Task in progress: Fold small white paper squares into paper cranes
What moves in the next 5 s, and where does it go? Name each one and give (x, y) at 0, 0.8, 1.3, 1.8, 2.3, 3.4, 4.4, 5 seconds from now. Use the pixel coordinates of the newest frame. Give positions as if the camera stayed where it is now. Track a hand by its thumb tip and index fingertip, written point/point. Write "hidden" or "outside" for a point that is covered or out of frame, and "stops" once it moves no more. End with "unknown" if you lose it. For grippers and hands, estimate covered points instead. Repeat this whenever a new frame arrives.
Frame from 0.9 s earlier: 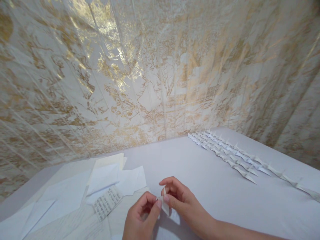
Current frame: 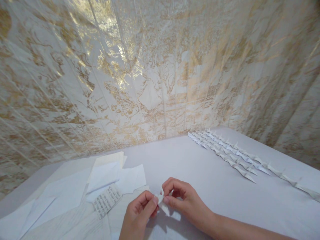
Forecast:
small white paper crane: (162, 201) (162, 200) (160, 195) (161, 198) (162, 205) (163, 202) (254, 178) (277, 176)
left hand: (159, 194)/(154, 211) (165, 199)/(158, 210) (162, 198)/(157, 203) (162, 198)/(153, 197) (169, 207)/(163, 217) (166, 206)/(158, 218) (162, 204)/(159, 213) (162, 204)/(160, 212)
right hand: (162, 201)/(166, 201) (160, 197)/(165, 194) (160, 198)/(167, 199) (159, 204)/(162, 187) (160, 202)/(167, 205) (164, 197)/(166, 200) (253, 175)/(254, 181) (271, 166)/(275, 176)

